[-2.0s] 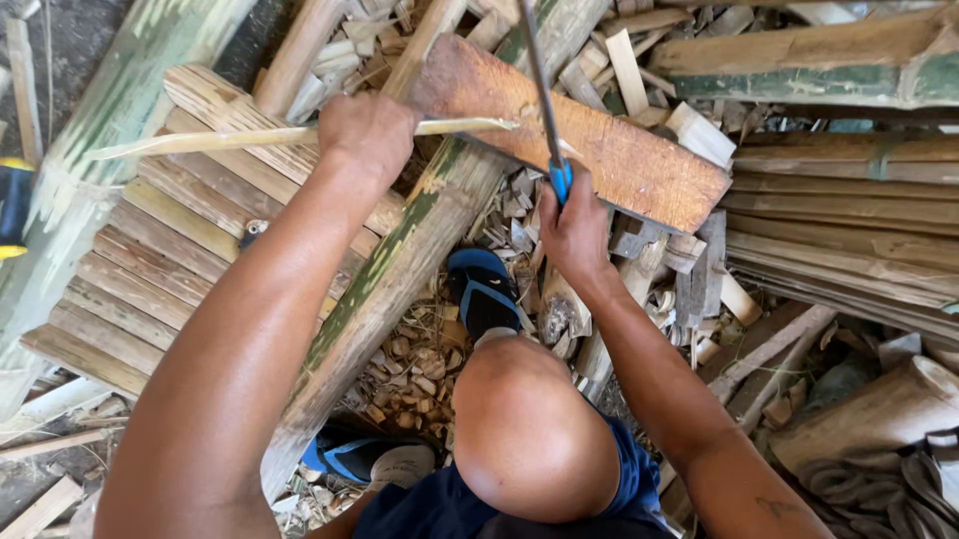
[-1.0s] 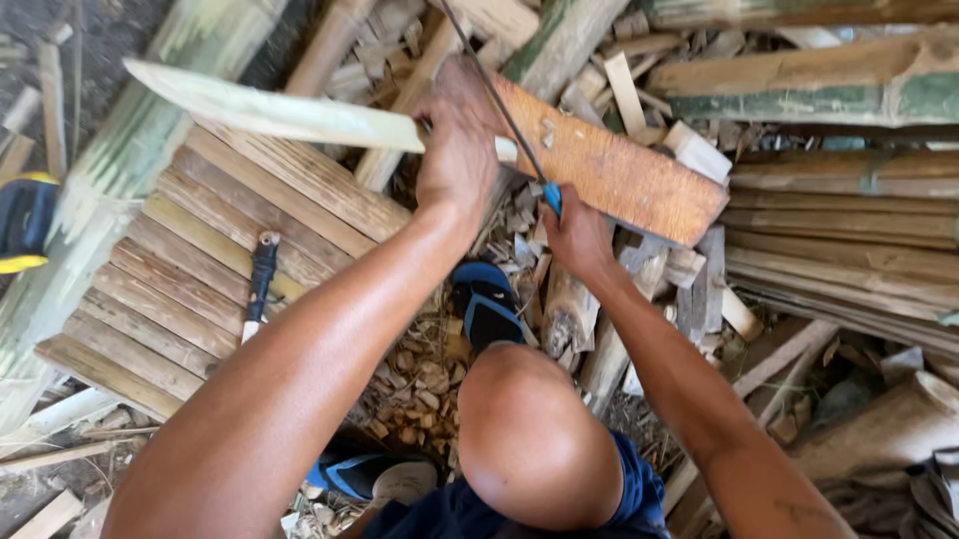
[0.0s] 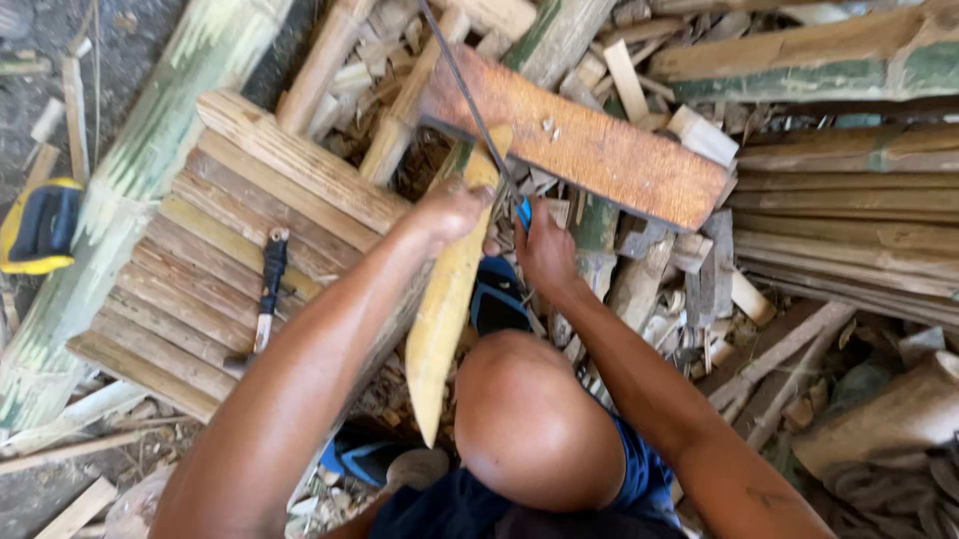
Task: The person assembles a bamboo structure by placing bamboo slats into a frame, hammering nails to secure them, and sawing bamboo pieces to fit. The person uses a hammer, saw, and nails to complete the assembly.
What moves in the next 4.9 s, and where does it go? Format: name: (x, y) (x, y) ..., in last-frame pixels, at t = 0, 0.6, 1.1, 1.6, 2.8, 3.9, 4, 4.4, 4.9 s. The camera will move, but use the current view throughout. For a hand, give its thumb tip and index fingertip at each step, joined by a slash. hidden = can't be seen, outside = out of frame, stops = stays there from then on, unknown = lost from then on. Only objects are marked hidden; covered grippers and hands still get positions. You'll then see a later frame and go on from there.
tapered bamboo slat: (454, 277) (504, 187) (486, 163) (294, 307) (272, 333) (284, 335) (285, 332) (283, 345) (283, 345)
machete with blue handle: (482, 127) (500, 114) (523, 87) (548, 76) (552, 99) stops
claw hammer: (268, 299) (268, 299) (268, 299) (268, 299) (231, 247) (362, 212) (358, 210) (351, 217) (254, 388)
left hand: (491, 190)/(488, 204) (475, 211)/(473, 164) (479, 190)/(462, 160) (316, 304)/(300, 281) (303, 328)/(284, 299) (243, 405)/(234, 402) (248, 401)/(237, 399) (175, 433)/(171, 425) outside/(122, 531)
right hand: (522, 215)/(537, 194) (536, 210)/(542, 202) (544, 187)/(549, 190) (583, 176)/(594, 132) (234, 262)/(232, 242) (361, 242)/(359, 223) (362, 241)/(361, 222) (350, 245)/(349, 230) (243, 412)/(250, 403)

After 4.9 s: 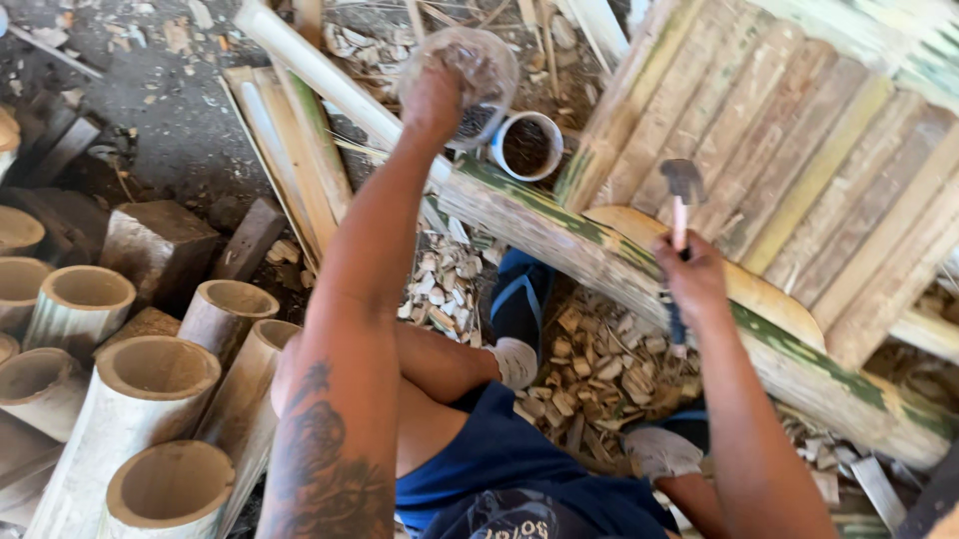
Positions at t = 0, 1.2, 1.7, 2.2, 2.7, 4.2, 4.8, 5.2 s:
claw hammer: (680, 252) (852, 368) (820, 412) (835, 410) (825, 401) (812, 376) (806, 374) (818, 367)
left hand: (449, 92)/(460, 88) (725, 172)/(721, 188) (788, 294)/(817, 291) (812, 317)/(817, 327) (802, 328)/(805, 318) (806, 325)/(806, 316) (814, 326)/(828, 298) (781, 308)/(818, 277)
right hand: (656, 244)/(661, 247) (884, 367)/(873, 371) (885, 414)/(868, 415) (900, 408)/(888, 407) (911, 425)/(950, 379) (893, 393)/(926, 339) (894, 390)/(924, 345) (885, 384)/(918, 336)

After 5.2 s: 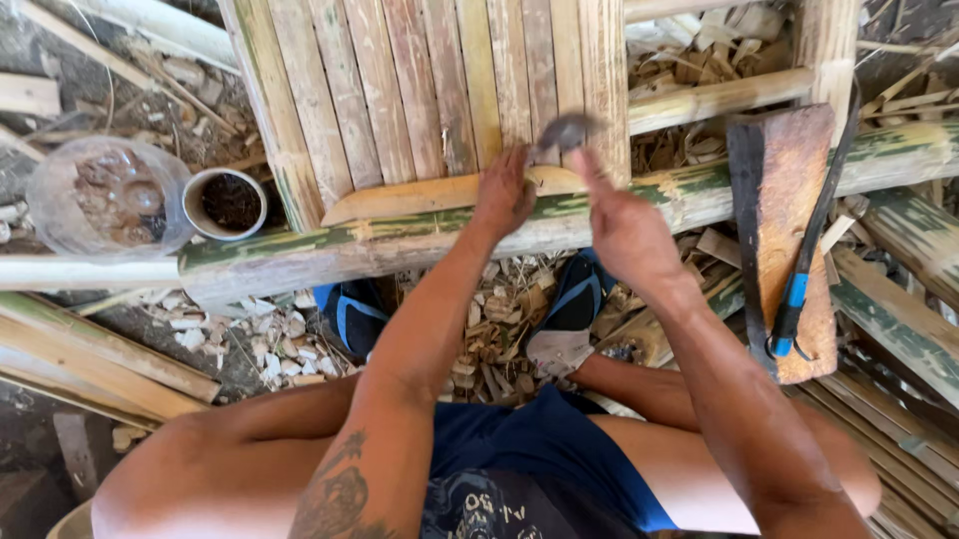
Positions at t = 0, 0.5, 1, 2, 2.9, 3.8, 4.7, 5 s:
claw hammer: (602, 199) (596, 210) (609, 207) (260, 266) (458, 238) (399, 219) (413, 223) (401, 206)
left hand: (524, 181)/(525, 138) (510, 188)/(530, 135) (511, 184)/(530, 135) (109, 220)/(114, 211) (239, 155)/(259, 157) (359, 199)/(350, 195) (361, 201)/(358, 196) (343, 204)/(330, 196)
right hand: (595, 204)/(584, 150) (595, 199)/(591, 146) (597, 208)/(596, 154) (243, 275)/(238, 237) (442, 237)/(440, 198) (404, 237)/(369, 178) (408, 232)/(381, 178) (395, 226)/(368, 173)

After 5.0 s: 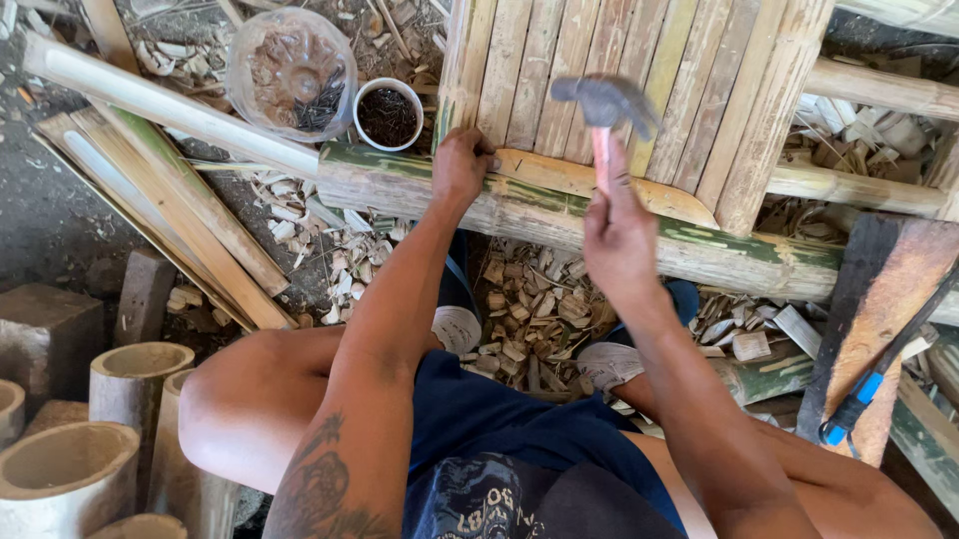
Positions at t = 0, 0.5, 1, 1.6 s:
claw hammer: (608, 183) (576, 208) (597, 186) (566, 225)
right hand: (585, 199)/(601, 141) (571, 224)/(571, 164) (575, 200)/(585, 155) (563, 231)/(551, 182)

